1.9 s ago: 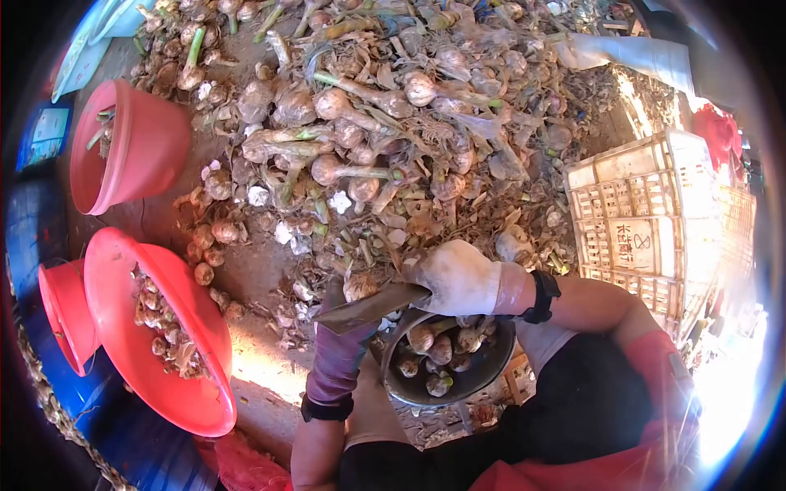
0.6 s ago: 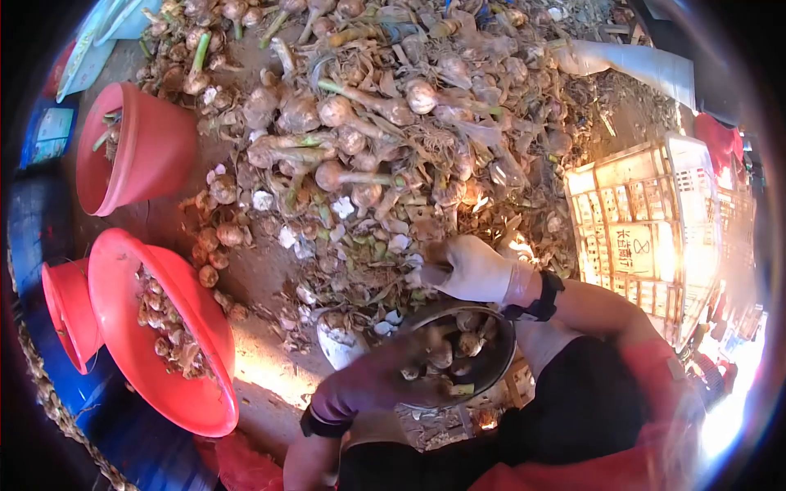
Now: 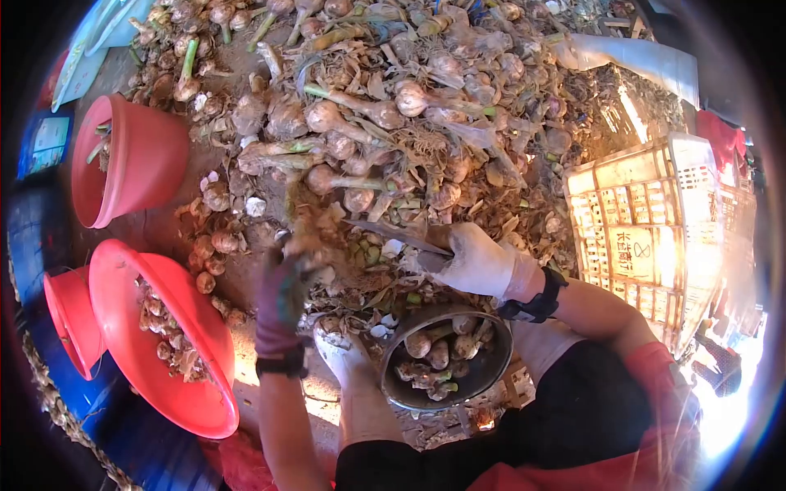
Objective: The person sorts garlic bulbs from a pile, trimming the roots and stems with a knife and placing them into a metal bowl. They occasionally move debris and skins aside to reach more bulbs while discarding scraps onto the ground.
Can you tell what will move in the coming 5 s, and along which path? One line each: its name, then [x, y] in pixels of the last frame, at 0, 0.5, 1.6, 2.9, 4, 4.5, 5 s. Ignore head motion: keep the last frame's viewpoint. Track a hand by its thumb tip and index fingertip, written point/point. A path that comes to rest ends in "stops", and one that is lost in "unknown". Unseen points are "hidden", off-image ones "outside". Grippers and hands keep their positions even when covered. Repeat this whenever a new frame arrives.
knife: [399, 237] [389, 272] [377, 280] [407, 210] [354, 314] [377, 261] [370, 278]
garlic bulb: [313, 245] [347, 343] [363, 344] hidden hidden hidden hidden
garlic bulb: hidden hidden hidden [292, 203] [342, 288] [321, 298] [345, 321]
left hand: [301, 262]/[295, 236] [335, 337]/[329, 304] [372, 342]/[365, 326] [320, 203]/[299, 203] [358, 319]/[338, 289] [329, 329]/[310, 283] [344, 335]/[362, 324]
right hand: [424, 263]/[428, 254] [407, 275]/[413, 264] [416, 287]/[416, 268] [426, 241]/[428, 233] [402, 308]/[397, 286] [407, 275]/[414, 267] [408, 290]/[418, 275]

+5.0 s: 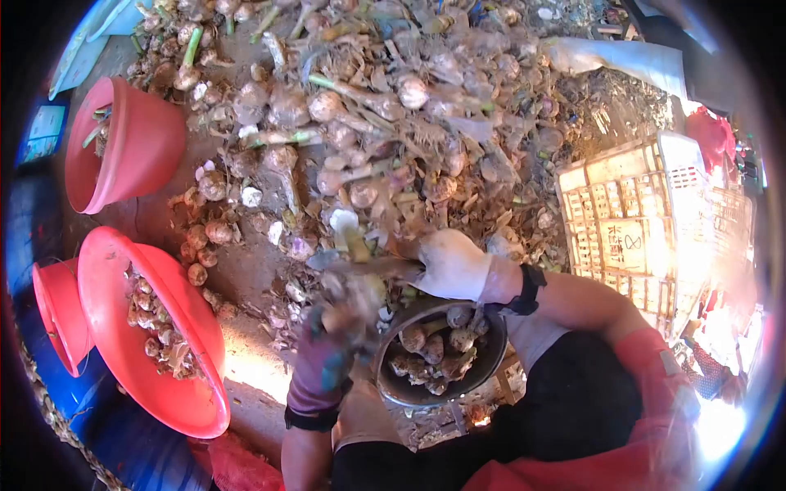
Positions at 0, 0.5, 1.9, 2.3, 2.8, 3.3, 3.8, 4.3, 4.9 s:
knife: [368, 266] [396, 225] [359, 310] [402, 235] [428, 229] [363, 292] [369, 273] [357, 288] [385, 215]
garlic bulb: hidden [291, 229] [346, 288] [461, 408] hidden hidden hidden hidden hidden
garlic bulb: [280, 160] [280, 160] [280, 160] [280, 160] [279, 161] [352, 274] [351, 320] [318, 279] hidden
left hand: [346, 320]/[363, 311] [312, 229]/[293, 232] [369, 315]/[341, 285] [454, 446]/[462, 385] [292, 174]/[260, 166] [368, 310]/[347, 280] [359, 324]/[344, 299] [285, 293]/[307, 272] [372, 316]/[355, 267]
right hand: [407, 278]/[417, 264] [415, 247]/[426, 245] [410, 302]/[403, 283] [421, 252]/[428, 246] [426, 236]/[430, 231] [415, 288]/[417, 275] [408, 280]/[397, 261] [400, 296]/[403, 283] [410, 243]/[415, 238]

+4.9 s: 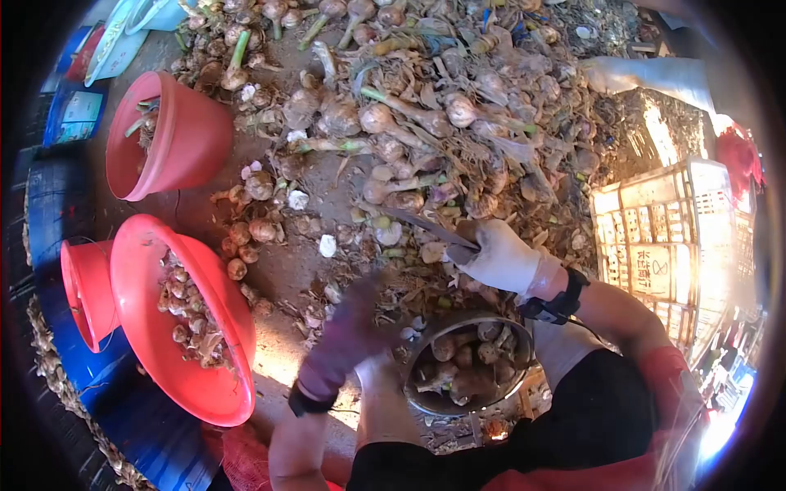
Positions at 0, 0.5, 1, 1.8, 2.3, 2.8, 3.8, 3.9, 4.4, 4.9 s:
knife: [430, 228] [436, 227] [396, 297] [405, 320] [401, 313] [455, 278] [426, 286] [423, 276] [394, 318] [425, 240]
garlic bulb: [262, 230] [315, 250] [385, 276] [388, 309] [344, 276] [439, 384] hidden hidden hidden hidden
garlic bulb: [259, 185] [276, 193] [331, 270] [331, 270] [331, 270] [331, 270] [392, 293] [390, 288] [398, 297] [474, 386]
garlic bulb: hidden hidden [291, 166] [291, 166] [291, 166] [291, 166] [291, 166] [291, 166] [291, 166] [304, 190]
left hand: [410, 323]/[399, 276] [275, 191]/[252, 178] [407, 304]/[379, 266] [404, 339]/[402, 323] [351, 307]/[333, 269] [431, 398]/[439, 359] [401, 316]/[381, 275] [401, 313]/[375, 269] [408, 328]/[382, 295] [450, 409]/[459, 352]
right hand: [451, 257]/[457, 252] [457, 248]/[463, 245] [443, 298]/[444, 282] [444, 293]/[435, 274] [442, 314]/[448, 301] [456, 285]/[458, 278] [433, 296]/[441, 287] [435, 290]/[442, 278] [441, 316]/[437, 296] [439, 256]/[448, 249]

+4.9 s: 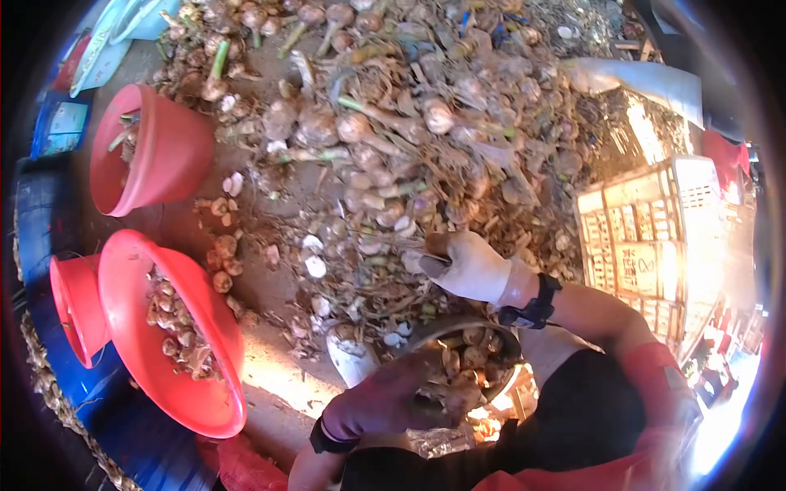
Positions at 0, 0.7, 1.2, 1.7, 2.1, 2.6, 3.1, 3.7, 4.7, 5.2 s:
knife: [405, 249] [415, 240] [425, 269] [373, 333] [380, 333] [408, 250] [404, 254] [381, 340] [368, 332] [408, 249]
garlic bulb: [284, 202] [304, 237] [347, 318] [358, 309] [364, 313] hidden hidden hidden hidden hidden
garlic bulb: [226, 245] [226, 245] [226, 245] [226, 245] [226, 245] [226, 245] [264, 252] [365, 324] [324, 325] hidden
left hand: [437, 415]/[443, 360] [304, 248]/[300, 224] [361, 335]/[334, 296] [375, 332]/[353, 292] [377, 335]/[389, 327] [427, 371]/[415, 316] [281, 257]/[281, 255] [384, 346]/[365, 303] [300, 325]/[328, 304] [329, 335]/[304, 314]
right hand: [420, 265]/[428, 257] [436, 257]/[437, 251] [430, 276]/[440, 272] [420, 325]/[412, 308] [419, 322]/[416, 302] [427, 269]/[426, 262] [424, 271]/[415, 257] [423, 330]/[424, 314] [414, 336]/[413, 323] [426, 275]/[429, 271]

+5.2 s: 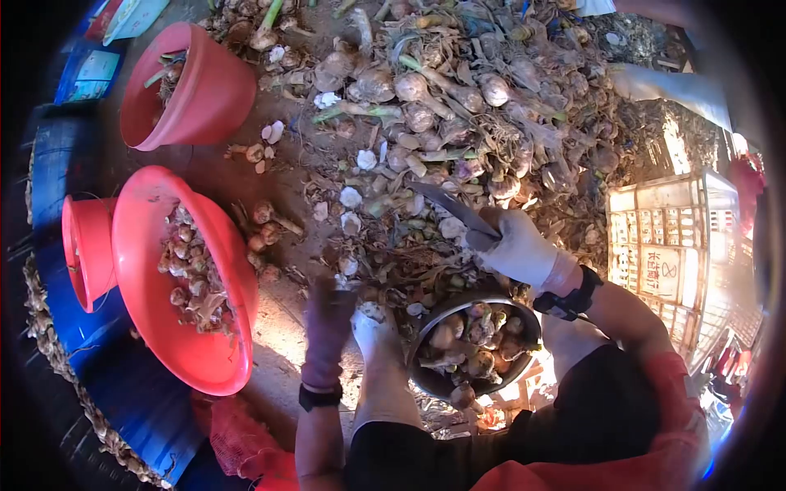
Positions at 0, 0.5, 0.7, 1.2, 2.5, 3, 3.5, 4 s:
knife: [454, 210] [439, 244] [423, 255] [419, 271] [465, 219] [455, 240] [410, 281] [458, 235]
garlic bulb: [257, 243] [257, 243] [257, 243] [257, 243] [257, 243] [266, 243] [397, 261] [455, 312]
garlic bulb: [270, 273] [268, 270] [333, 265] [406, 258] hidden hidden hidden hidden
left hand: [355, 294]/[331, 270] [280, 263]/[261, 264] [342, 259]/[341, 255] [419, 280]/[404, 249] [411, 312]/[394, 273] [298, 244]/[267, 224] [403, 286]/[387, 258] [451, 337]/[445, 296]
right hand: [470, 238]/[472, 236] [462, 267]/[466, 260] [460, 271]/[463, 265] [454, 281]/[457, 269] [471, 235]/[477, 234] [462, 252]/[467, 247] [445, 292]/[458, 278] [473, 250]/[476, 242]

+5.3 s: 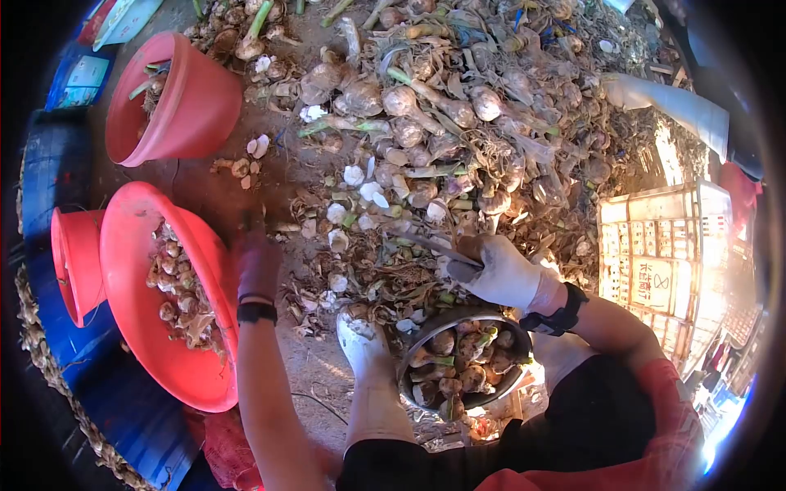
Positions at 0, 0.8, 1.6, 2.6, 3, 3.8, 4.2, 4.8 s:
knife: [440, 250] [429, 277] [413, 321] [436, 258] [422, 276] [475, 248] [486, 213] [459, 226]
garlic bulb: [254, 239] [409, 290] [406, 311] hidden hidden hidden hidden hidden
garlic bulb: [253, 232] [253, 232] [253, 232] [399, 311] [412, 287] [522, 381] hidden hidden
garlic bulb: hidden hidden hidden hidden hidden [391, 173] [391, 173] [394, 194]
left hand: [272, 238]/[260, 223] [411, 319]/[391, 261] [429, 348]/[418, 313] [392, 303]/[396, 294] [414, 314]/[403, 266] [494, 382]/[504, 329] [407, 226]/[409, 201] [401, 222]/[392, 187]
right hand: [450, 268]/[457, 262] [440, 296]/[448, 286] [448, 303]/[447, 288] [455, 273]/[458, 258] [449, 298]/[453, 284] [484, 254]/[490, 252] [502, 241]/[508, 240] [475, 252]/[478, 247]

